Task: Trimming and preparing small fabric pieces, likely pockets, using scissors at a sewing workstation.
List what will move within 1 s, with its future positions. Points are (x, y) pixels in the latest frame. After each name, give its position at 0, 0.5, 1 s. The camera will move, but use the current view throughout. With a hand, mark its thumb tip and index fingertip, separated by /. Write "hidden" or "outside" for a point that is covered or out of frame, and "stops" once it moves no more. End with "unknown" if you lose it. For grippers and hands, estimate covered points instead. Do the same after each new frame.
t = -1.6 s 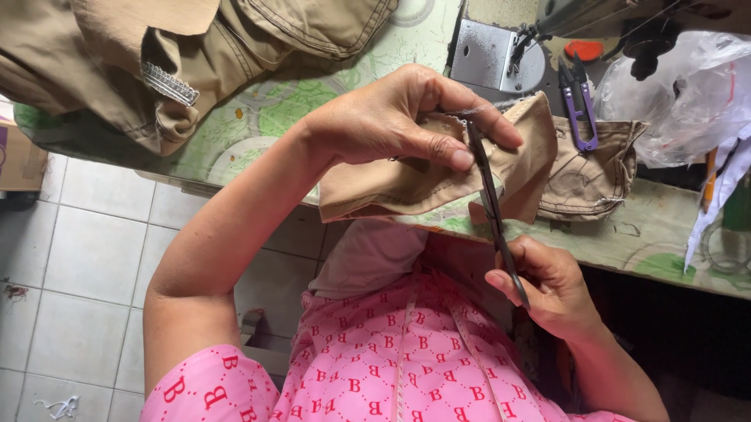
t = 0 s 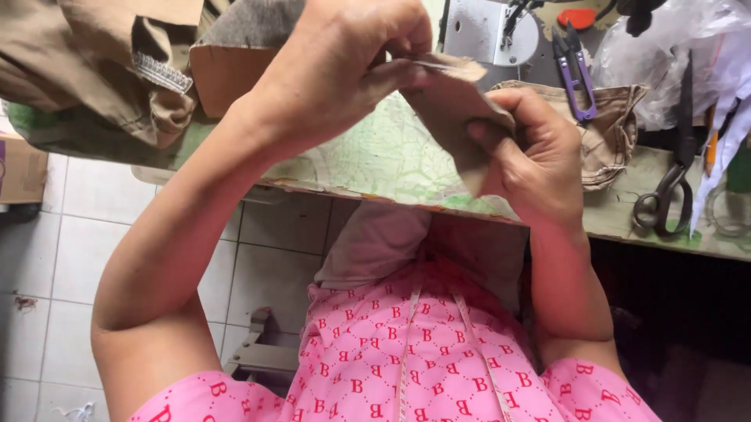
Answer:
small tan fabric piece: (458, 115) (460, 143) (429, 132)
left hand: (418, 73)/(413, 59) (375, 43)/(355, 36) (397, 60)/(409, 46)
right hand: (469, 128)/(475, 104) (483, 130)/(476, 123) (446, 157)/(451, 105)

